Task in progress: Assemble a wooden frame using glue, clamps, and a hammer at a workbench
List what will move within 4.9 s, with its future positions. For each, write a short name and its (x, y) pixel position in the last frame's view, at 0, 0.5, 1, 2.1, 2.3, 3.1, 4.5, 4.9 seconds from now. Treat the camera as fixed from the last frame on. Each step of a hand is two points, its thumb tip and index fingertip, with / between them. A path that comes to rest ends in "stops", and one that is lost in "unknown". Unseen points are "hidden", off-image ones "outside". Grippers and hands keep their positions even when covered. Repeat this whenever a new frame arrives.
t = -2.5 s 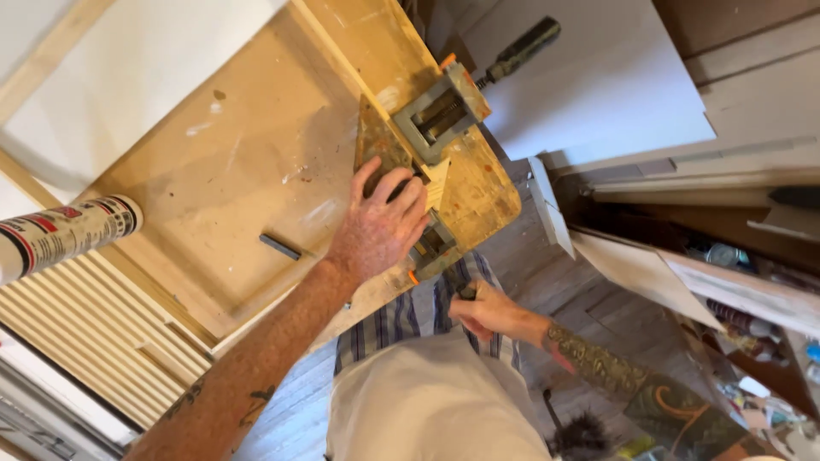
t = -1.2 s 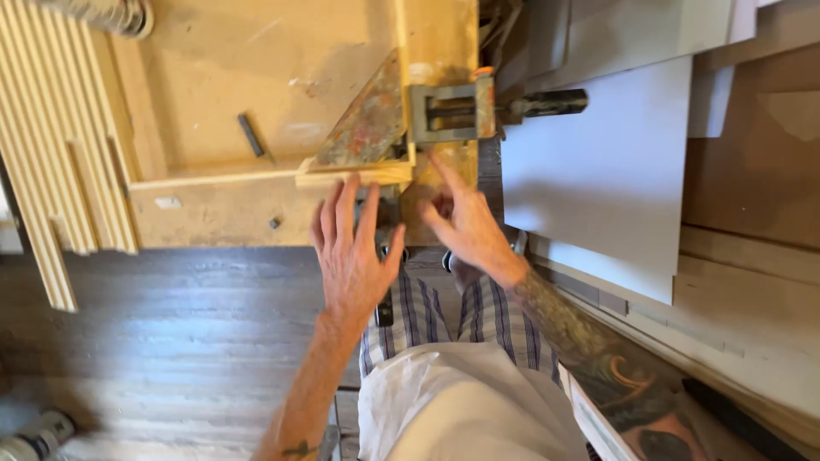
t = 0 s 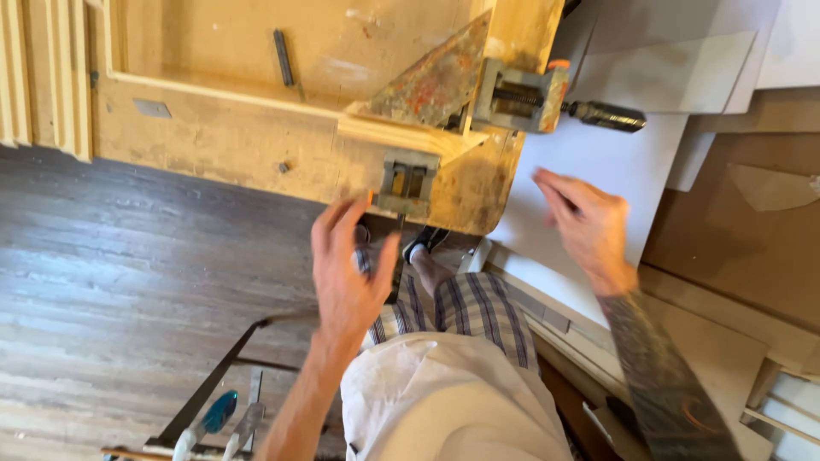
black clamp screw handle: (609, 117) (592, 114) (585, 122) (598, 129) stops
black clamp screw handle: (392, 282) (388, 277) (390, 263) (393, 288) stops
small strip of brad nails: (284, 168) (284, 168) (284, 168) (302, 232) (299, 233) (264, 273) (212, 279) (204, 268)
left hand: (394, 235)/(364, 197) (423, 260)/(398, 282) (417, 264)/(400, 291) (273, 259)/(276, 218) (256, 269)/(267, 230) (194, 298)/(209, 267) (144, 303)/(181, 243) (138, 311)/(156, 244)
right hand: (538, 186)/(536, 178) (555, 121)/(601, 122) (571, 139)/(592, 141) (239, 250)/(207, 236) (226, 271)/(202, 258) (175, 304)/(178, 310) (74, 337)/(55, 317) (83, 327)/(61, 320)

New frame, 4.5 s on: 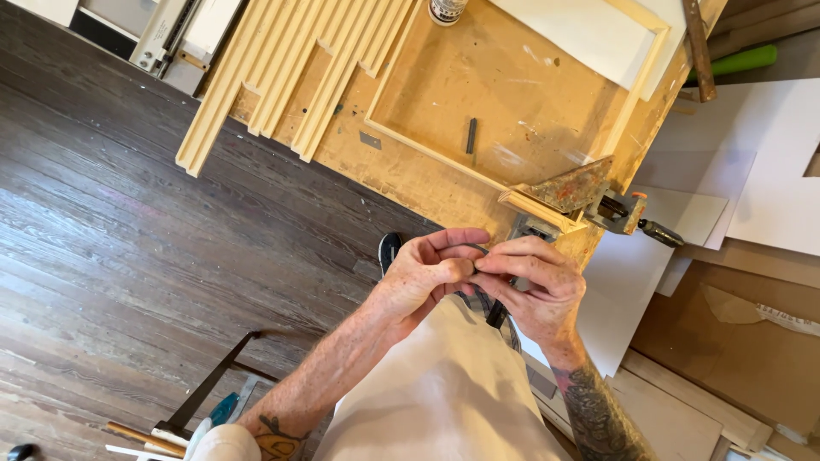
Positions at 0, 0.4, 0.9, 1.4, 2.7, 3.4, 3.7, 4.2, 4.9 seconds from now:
small strip of brad nails: (475, 265) (480, 257) (486, 260) hidden (434, 192) stops
single small nail: hidden hidden hidden (514, 245) (633, 322) (608, 263) (595, 245) (580, 220) (578, 219)
left hand: (472, 267)/(484, 238) (480, 270)/(477, 235) (476, 264)/(483, 240) (444, 203)/(441, 192) (654, 317)/(651, 323) (545, 277)/(545, 263) (586, 250)/(591, 244) (577, 217)/(578, 223) (577, 220)/(572, 224)
right hand: (468, 274)/(477, 260) (480, 270)/(483, 263) (487, 269)/(493, 261) (521, 246)/(516, 246) (618, 315)/(626, 326) (610, 268)/(607, 263) (604, 251)/(600, 244) (584, 223)/(581, 217) (580, 223)/(578, 219)

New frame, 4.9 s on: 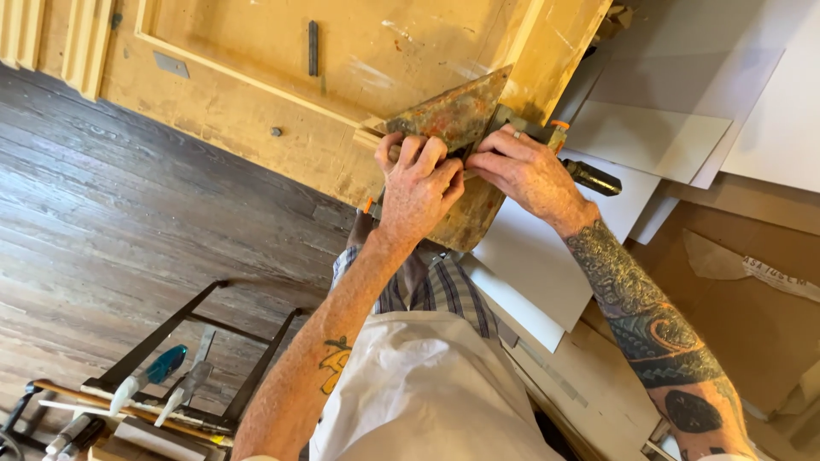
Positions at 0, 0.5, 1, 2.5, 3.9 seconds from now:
wooden-handled hammer: hidden hidden hidden (510, 241) (539, 250)
left hand: (458, 166)/(449, 173) (456, 168)/(451, 171) (456, 174)/(453, 173) (456, 182)/(456, 173) (450, 186)/(455, 169)

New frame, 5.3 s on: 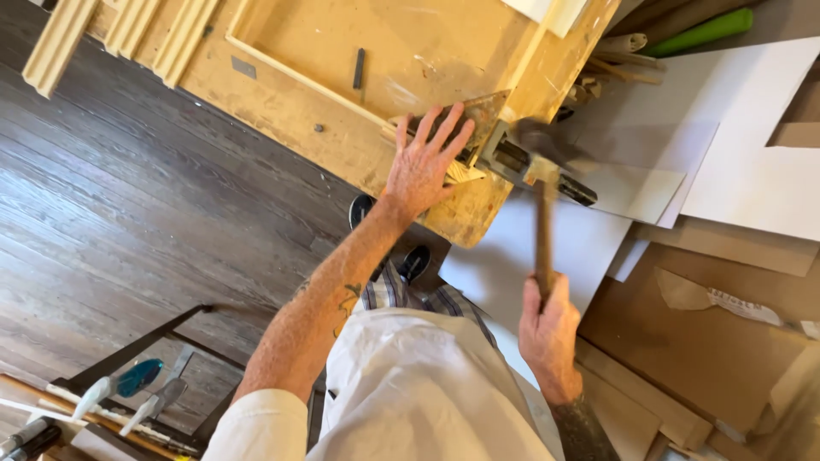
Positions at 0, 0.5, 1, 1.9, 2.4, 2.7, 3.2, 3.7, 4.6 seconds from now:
wooden-handled hammer: (545, 211) (557, 230) (516, 204) outside outside stops
black clamp screw handle: (575, 191) (575, 191) (575, 191) (575, 191) (566, 180) (556, 178) (555, 175) (573, 183) (570, 188)
black clamp screw handle: hidden hidden hidden hidden (394, 243) (389, 242) (390, 252) (384, 255) (378, 259)
left hand: (454, 185)/(470, 117) (461, 185)/(470, 117) (446, 185)/(469, 116) (466, 181)/(465, 178) (414, 241)/(391, 261) (410, 245)/(392, 261) (410, 254)/(387, 264) (402, 259)/(378, 249) (393, 260)/(374, 252)
right hand: (529, 278)/(534, 280) (529, 281)/(530, 279) (518, 272)/(525, 280) outside (540, 192)/(558, 200) (533, 182)/(549, 193) (540, 177)/(558, 181) (585, 165)/(568, 204) (590, 167)/(563, 198)

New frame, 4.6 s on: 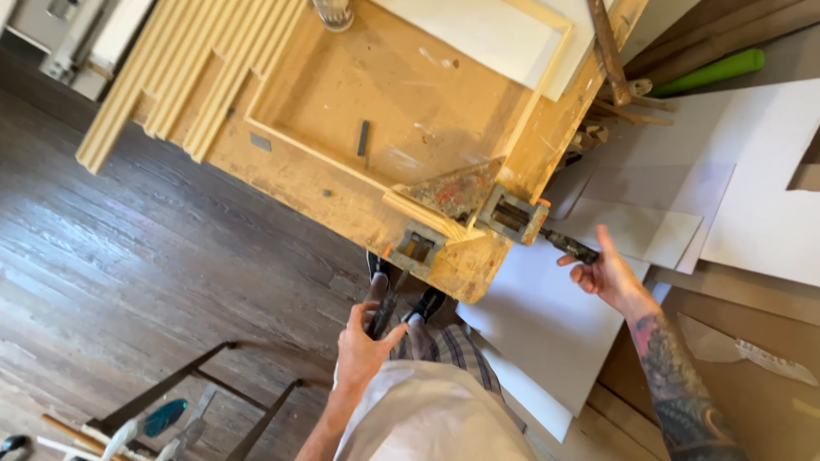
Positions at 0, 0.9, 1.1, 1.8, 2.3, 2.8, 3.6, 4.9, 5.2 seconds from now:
light wooden frame: (407, 83) (407, 83) (407, 83) (407, 83) (407, 83) (410, 79) hidden outside outside
paint-stained triangular block: (459, 191) (459, 191) (459, 191) (480, 174) (435, 128) (423, 136) stops
left hand: (395, 319)/(379, 310) (383, 312)/(394, 330) (378, 306)/(405, 326) (475, 205)/(470, 156) (413, 168)/(419, 142) (367, 183)/(383, 181) unknown
right hand: (591, 227)/(567, 256) (582, 237)/(577, 253) (585, 237)/(577, 252) (583, 235)/(578, 244) (578, 129)/(570, 99) (555, 81)/(543, 74) unknown

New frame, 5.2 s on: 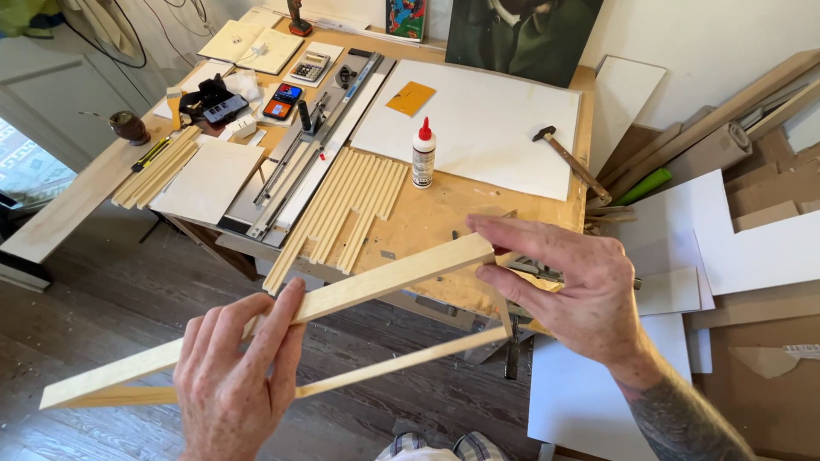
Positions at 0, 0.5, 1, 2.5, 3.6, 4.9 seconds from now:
light wooden frame: (288, 333) (314, 339) (322, 355) hidden hidden hidden
left hand: (300, 319)/(297, 282) (329, 341)/(326, 304) (331, 349)/(330, 314) unknown
right hand: (475, 274)/(480, 229) (519, 320)/(545, 240) (575, 354)/(537, 250) unknown

